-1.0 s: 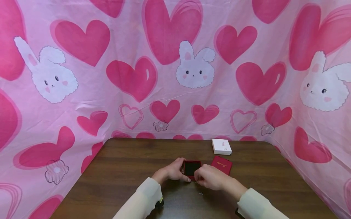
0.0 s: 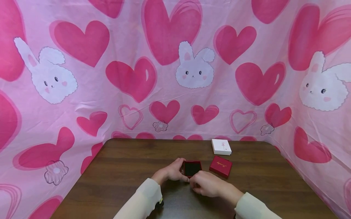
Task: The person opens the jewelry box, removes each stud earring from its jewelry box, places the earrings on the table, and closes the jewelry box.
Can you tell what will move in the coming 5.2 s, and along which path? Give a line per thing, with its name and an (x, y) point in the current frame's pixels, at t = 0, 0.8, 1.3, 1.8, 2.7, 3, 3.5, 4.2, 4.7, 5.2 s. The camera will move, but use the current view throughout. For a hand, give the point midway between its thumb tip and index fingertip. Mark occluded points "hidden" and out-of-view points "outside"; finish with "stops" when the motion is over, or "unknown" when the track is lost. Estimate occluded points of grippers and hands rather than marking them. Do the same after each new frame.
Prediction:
right hand: (192, 193) (190, 194) (191, 194) (192, 190) (199, 182) (203, 178) (210, 172) (216, 170) (218, 169) (219, 167)

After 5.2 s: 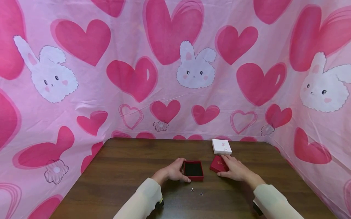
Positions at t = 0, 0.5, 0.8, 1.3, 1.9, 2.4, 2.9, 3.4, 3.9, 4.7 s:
red jewelry box lid with gold lettering: (218, 165) (218, 165) (218, 166) (217, 165) (215, 165) (213, 165) (210, 165) (210, 166) (210, 167) (207, 168)
right hand: (220, 167) (218, 167) (218, 168) (218, 167) (215, 166) (212, 166) (210, 167) (209, 168) (209, 169) (205, 169)

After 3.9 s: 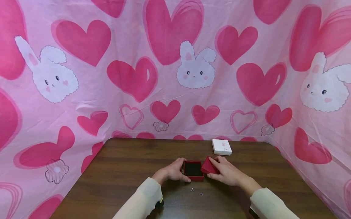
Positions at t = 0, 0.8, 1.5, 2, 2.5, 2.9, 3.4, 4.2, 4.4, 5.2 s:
red jewelry box base: (194, 171) (192, 171) (191, 171) (189, 172) (188, 172) (187, 173) (187, 174) (190, 177) stops
red jewelry box lid with gold lettering: (209, 166) (206, 167) (202, 167) (198, 167) (197, 167) (195, 166) (194, 165) (192, 167) stops
right hand: (209, 169) (205, 169) (200, 168) (196, 169) (195, 169) (193, 169) (191, 169) (190, 170) (190, 171) (189, 174)

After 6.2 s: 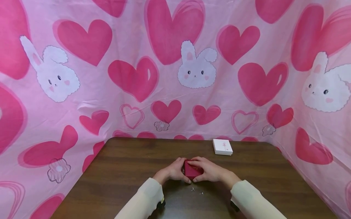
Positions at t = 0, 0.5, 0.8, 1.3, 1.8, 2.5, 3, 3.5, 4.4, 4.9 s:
red jewelry box base: (191, 179) (194, 179) (194, 179) (194, 177) (193, 173) (187, 160) (182, 154) (179, 153) (181, 153) (177, 154)
red jewelry box lid with gold lettering: (192, 169) (194, 168) (194, 168) (193, 166) (192, 163) (185, 153) (180, 148) (177, 147) (181, 148) (176, 147)
left hand: (190, 173) (189, 172) (189, 173) (189, 171) (187, 167) (180, 157) (176, 153) (173, 151) (181, 152) (198, 154)
right hand: (191, 173) (193, 172) (194, 173) (195, 171) (201, 169) (216, 164) (223, 153) (227, 151) (227, 148) (225, 148)

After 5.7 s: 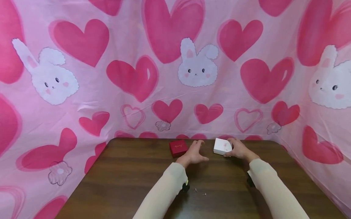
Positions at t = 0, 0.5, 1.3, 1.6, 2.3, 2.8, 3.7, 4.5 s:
white jewelry box: (223, 147) (219, 150) (210, 154) (208, 156) (202, 164) (199, 167) stops
left hand: (207, 152) (206, 151) (208, 156) (207, 159) (198, 167) (195, 171) stops
right hand: (226, 150) (222, 152) (212, 156) (211, 158) (205, 166) (202, 170) (199, 171) (196, 171)

